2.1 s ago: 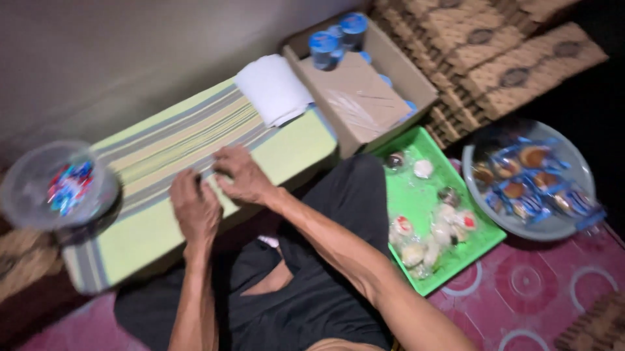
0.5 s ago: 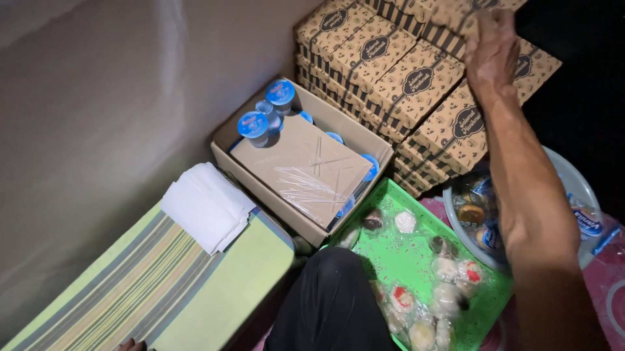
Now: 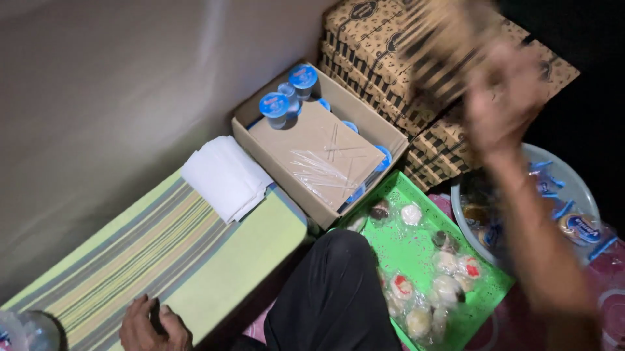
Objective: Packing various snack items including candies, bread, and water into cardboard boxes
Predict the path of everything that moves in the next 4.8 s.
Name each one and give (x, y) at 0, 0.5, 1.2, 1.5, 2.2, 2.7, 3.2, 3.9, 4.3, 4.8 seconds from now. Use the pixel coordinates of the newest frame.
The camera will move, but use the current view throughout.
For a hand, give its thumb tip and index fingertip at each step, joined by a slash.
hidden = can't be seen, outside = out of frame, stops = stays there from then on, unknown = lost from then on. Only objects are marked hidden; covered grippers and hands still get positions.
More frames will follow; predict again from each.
brown patterned cardboard snack box: (449, 44) (174, 323) outside outside outside outside outside stops
white paper napkin: (226, 177) (226, 177) (226, 177) (226, 177) (226, 177) (226, 177) (226, 177) (225, 173) (224, 171) (221, 156)
left hand: (162, 313)/(152, 304) (162, 341)/(149, 321) (221, 333)/(168, 331) (221, 321)/(184, 312) (123, 350)/(158, 342) (41, 323)/(85, 296) (75, 339)/(86, 318) (89, 331)/(90, 317) (90, 333)/(90, 319) outside/(67, 342)
right hand: (483, 72)/(484, 65) (259, 299)/(248, 287) (217, 248)/(215, 233) (207, 228)/(204, 215) (209, 247)/(216, 250) (210, 266)/(230, 269) (226, 227)/(226, 231) (225, 213)/(232, 212) (232, 195)/(235, 193) (242, 191)/(245, 192)

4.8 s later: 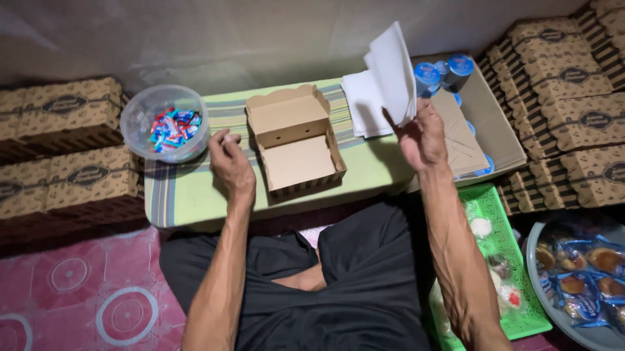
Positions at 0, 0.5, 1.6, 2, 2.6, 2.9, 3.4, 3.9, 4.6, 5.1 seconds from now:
white paper napkin: (393, 74) (325, 126) (324, 173) (330, 162) (329, 167) (324, 166) (315, 172) (319, 190) (304, 198) (285, 213)
left hand: (227, 139)/(229, 133) (319, 148)/(319, 141) (302, 176)/(311, 167) (294, 182)/(300, 181) (286, 180)/(289, 176) (282, 183)/(285, 180) (280, 184)/(281, 180) (279, 192)/(279, 193) (272, 199)/(274, 195) (253, 195)/(261, 183)
right hand: (418, 98)/(415, 102) (360, 161)/(364, 164) (343, 177)/(342, 163) (380, 162)/(358, 143) (419, 159)/(373, 132) (418, 163)/(370, 140) (354, 191)/(359, 179) (348, 186)/(366, 151) (337, 186)/(339, 184) (317, 227)/(322, 219)

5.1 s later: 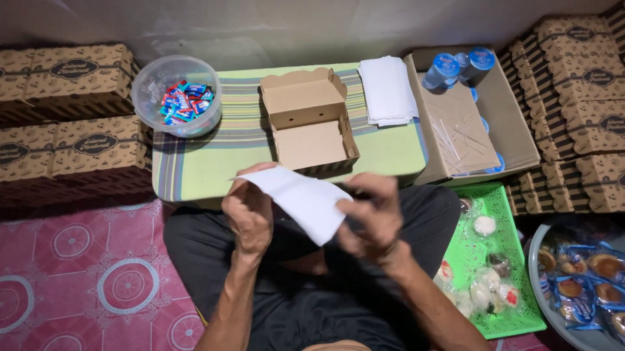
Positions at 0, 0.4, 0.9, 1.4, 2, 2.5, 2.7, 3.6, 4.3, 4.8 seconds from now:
white paper napkin: (301, 198) (266, 208) (281, 211) (310, 205) (320, 135) (314, 124) (312, 130) (309, 135) (311, 133) (324, 130)
left hand: (266, 177)/(275, 165) (241, 179)/(265, 167) (236, 180)/(268, 170) (269, 206)/(277, 203) (275, 130)/(280, 133) (278, 131)/(281, 136) (281, 131)/(279, 136) (283, 142)/(278, 147) (284, 133)/(272, 129) (308, 134)/(321, 122)
right hand: (331, 214)/(336, 206) (293, 273)/(299, 238) (315, 196)/(314, 185) (334, 199)/(338, 197) (361, 119)/(364, 126) (338, 119)/(351, 125) (335, 122)/(343, 124) (332, 129)/(334, 125) (313, 172)/(317, 155) (317, 171)/(320, 159)

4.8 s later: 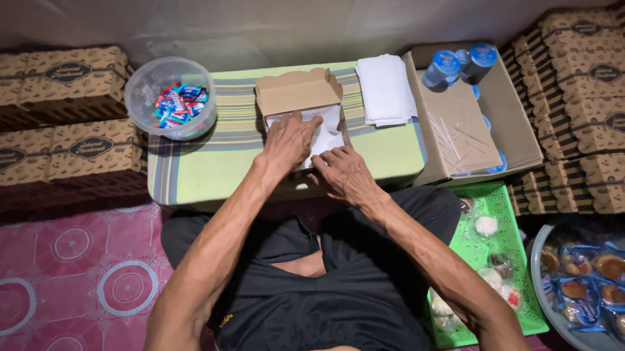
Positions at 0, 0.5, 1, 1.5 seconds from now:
left hand: (305, 136)/(318, 123) (308, 131)/(326, 116) (303, 133)/(316, 124) (296, 135)/(298, 139)
right hand: (313, 173)/(316, 162) (329, 186)/(322, 166) (313, 173)/(313, 157) (335, 189)/(319, 164)

